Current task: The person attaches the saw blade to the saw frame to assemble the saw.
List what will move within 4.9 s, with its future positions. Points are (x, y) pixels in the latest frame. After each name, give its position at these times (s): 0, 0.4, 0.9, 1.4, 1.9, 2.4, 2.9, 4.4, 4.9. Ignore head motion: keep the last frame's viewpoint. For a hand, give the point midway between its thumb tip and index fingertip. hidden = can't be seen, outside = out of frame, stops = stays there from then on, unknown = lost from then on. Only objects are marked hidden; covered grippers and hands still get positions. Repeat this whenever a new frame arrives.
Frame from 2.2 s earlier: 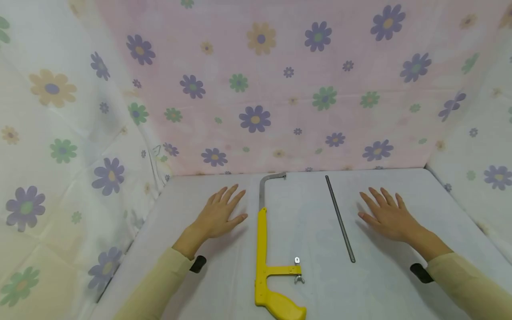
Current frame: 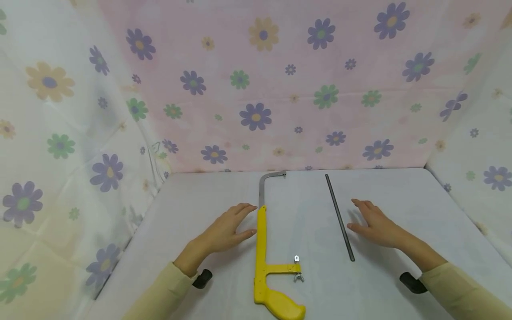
left hand: (251, 219) (253, 224) (258, 231) (262, 235) (268, 243) (274, 248) (280, 253) (284, 271) (284, 271)
right hand: (343, 212) (340, 216) (336, 220) (333, 221) (333, 222) (335, 224) stops

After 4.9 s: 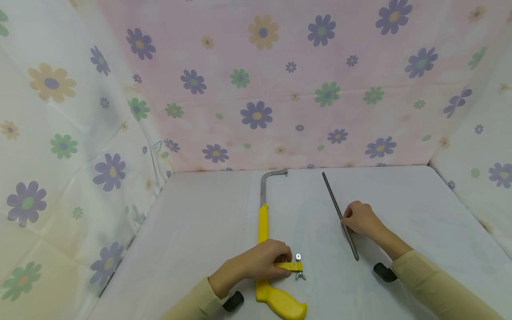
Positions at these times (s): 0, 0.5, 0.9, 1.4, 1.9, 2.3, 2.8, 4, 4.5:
thin grey saw blade: (340, 216) (340, 216) (341, 216) (338, 218) (334, 219) (329, 218) (321, 216) (304, 214) (302, 213)
right hand: (339, 221) (339, 222) (338, 222) (335, 224) (331, 225) (326, 225) (317, 223) (301, 217) (298, 218)

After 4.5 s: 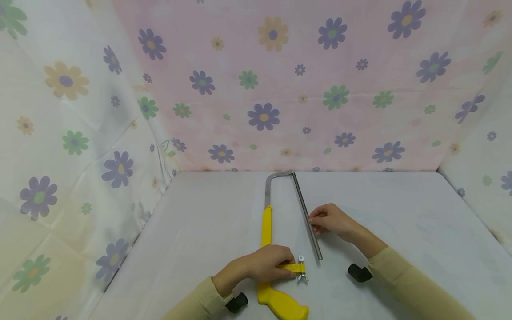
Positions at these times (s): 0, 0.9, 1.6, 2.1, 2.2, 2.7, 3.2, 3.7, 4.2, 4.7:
thin grey saw blade: (307, 216) (304, 216) (304, 216) (304, 216) (303, 216) (300, 216) stops
right hand: (303, 221) (300, 220) (300, 220) (300, 222) (299, 222) (296, 222) stops

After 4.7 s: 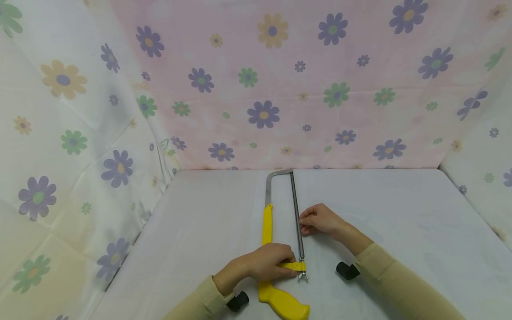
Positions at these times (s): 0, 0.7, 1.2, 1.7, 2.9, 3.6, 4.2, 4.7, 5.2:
right hand: (293, 221) (293, 222) (294, 225) (294, 227) (298, 232) (305, 251) (307, 271) (304, 280) (301, 283)

